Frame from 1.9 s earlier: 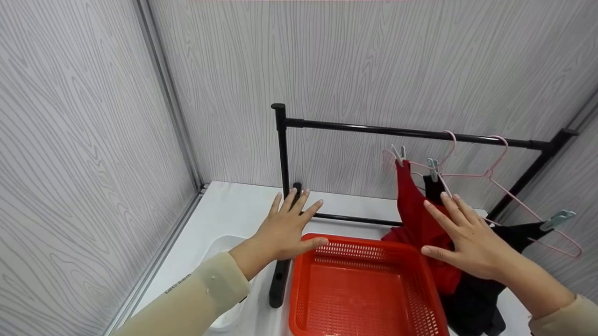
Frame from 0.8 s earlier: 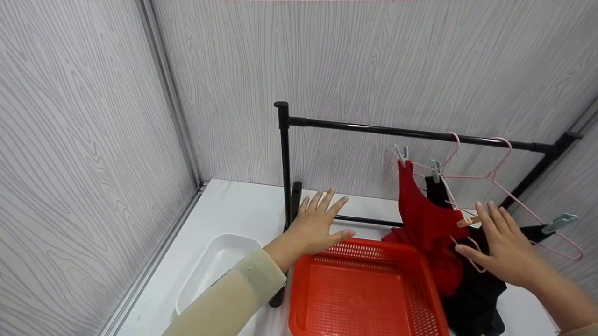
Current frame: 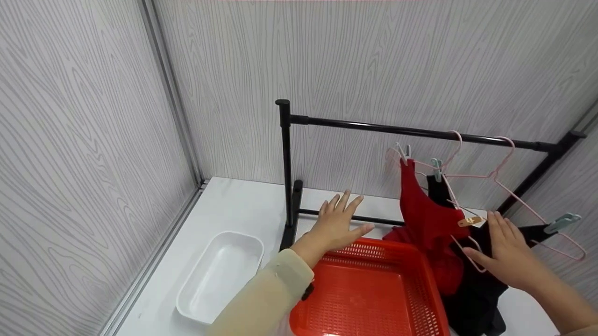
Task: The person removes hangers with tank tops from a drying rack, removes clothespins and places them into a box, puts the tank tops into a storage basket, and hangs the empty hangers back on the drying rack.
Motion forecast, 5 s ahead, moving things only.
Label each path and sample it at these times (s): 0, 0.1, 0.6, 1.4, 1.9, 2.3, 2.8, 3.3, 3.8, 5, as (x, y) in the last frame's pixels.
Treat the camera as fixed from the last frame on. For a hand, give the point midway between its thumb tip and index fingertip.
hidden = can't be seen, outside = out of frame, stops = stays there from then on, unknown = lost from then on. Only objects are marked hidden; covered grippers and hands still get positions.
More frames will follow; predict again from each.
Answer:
pink wire hanger: (444, 173) (444, 173) (444, 173) (442, 173) (443, 173) (445, 169) (426, 179) (423, 182) (412, 188) (423, 177)
red tank top: (431, 233) (431, 233) (431, 233) (431, 233) (429, 233) (432, 229) (426, 235) (424, 235) (420, 238) (418, 226)
gray clothespin: (405, 154) (405, 154) (405, 154) (405, 154) (398, 158) (395, 153) (370, 171) (365, 172) (355, 184) (361, 169)
yellow clothespin: (470, 221) (470, 221) (470, 221) (470, 221) (475, 218) (483, 215) (481, 221) (479, 220) (470, 221) (476, 217)
right hand: (471, 225) (471, 227) (470, 229) (458, 235) (466, 230) (476, 228) (477, 232) (474, 233) (469, 235) (472, 229)

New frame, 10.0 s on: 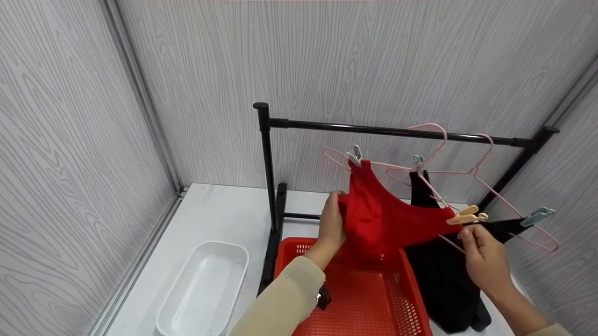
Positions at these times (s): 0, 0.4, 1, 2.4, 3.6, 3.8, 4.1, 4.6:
pink wire hanger: (418, 171) (424, 167) (424, 168) (409, 179) (416, 175) (413, 177) (403, 184) (398, 187)
red tank top: (382, 225) (388, 222) (385, 239) (377, 248) (378, 245) (376, 248) (371, 256) (369, 262)
gray clothespin: (355, 156) (358, 151) (358, 152) (346, 167) (351, 161) (348, 165) (336, 176) (331, 180)
yellow clothespin: (466, 217) (471, 214) (471, 214) (461, 221) (466, 218) (465, 219) (455, 223) (451, 224)
left hand: (342, 196) (353, 188) (350, 233) (329, 236) (344, 217) (346, 225) (344, 242) (335, 257)
right hand: (456, 229) (459, 228) (459, 228) (452, 233) (456, 231) (454, 232) (448, 235) (446, 235)

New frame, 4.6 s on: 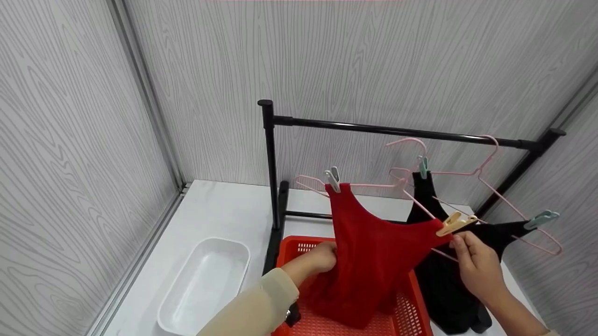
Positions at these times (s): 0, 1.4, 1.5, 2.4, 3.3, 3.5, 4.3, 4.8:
pink wire hanger: (401, 188) (396, 192) (396, 193) (387, 199) (388, 200) (387, 200) stops
red tank top: (370, 261) (365, 264) (365, 264) (362, 268) (363, 270) stops
gray clothespin: (334, 179) (331, 185) (331, 187) (326, 199) (325, 200) (324, 200) (323, 203) (319, 205)
yellow clothespin: (454, 225) (448, 226) (449, 226) (442, 228) stops
left hand: (336, 256) (324, 188) (324, 185) (323, 184) (322, 190) (323, 193) (321, 198) (318, 202)
right hand: (448, 236) (445, 238) (444, 238) (440, 241) stops

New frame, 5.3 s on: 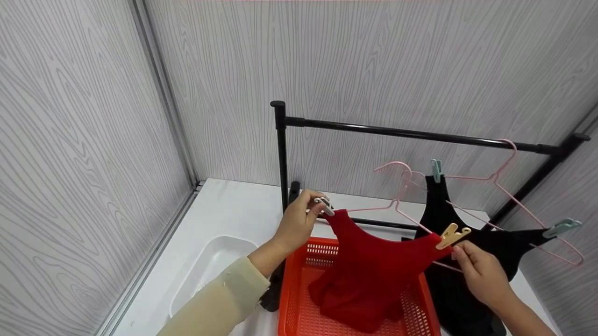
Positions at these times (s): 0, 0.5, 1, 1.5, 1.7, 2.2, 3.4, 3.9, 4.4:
gray clothespin: (325, 206) (303, 200) (269, 206) (248, 228) (246, 239) (249, 264) stops
left hand: (322, 198) (299, 194) (266, 200) (250, 223) (248, 234) (248, 260) (255, 257) stops

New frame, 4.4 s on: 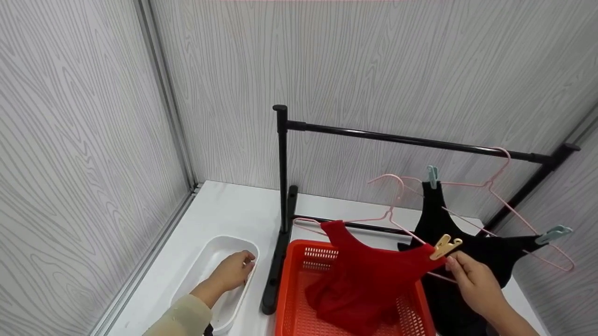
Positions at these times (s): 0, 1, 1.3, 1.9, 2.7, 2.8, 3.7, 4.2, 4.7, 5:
pink wire hanger: (388, 218) (386, 218) (385, 217) (385, 217) (380, 217) (380, 217) (371, 221) (366, 223) stops
red tank top: (365, 283) (366, 283) (366, 283) (365, 283) (363, 284) (363, 285) (370, 299) (373, 304) stops
yellow clothespin: (445, 247) (442, 247) (441, 247) (441, 246) (435, 246) (435, 246) (428, 247) (427, 248) (424, 253) (427, 256)
left hand: (252, 256) (273, 221) (291, 214) (318, 208) (363, 217) (369, 219) (418, 235) (425, 242) (425, 250) (425, 249)
right hand: (443, 259) (441, 258) (440, 257) (439, 257) (435, 257) (434, 257) (427, 259) (423, 261) stops

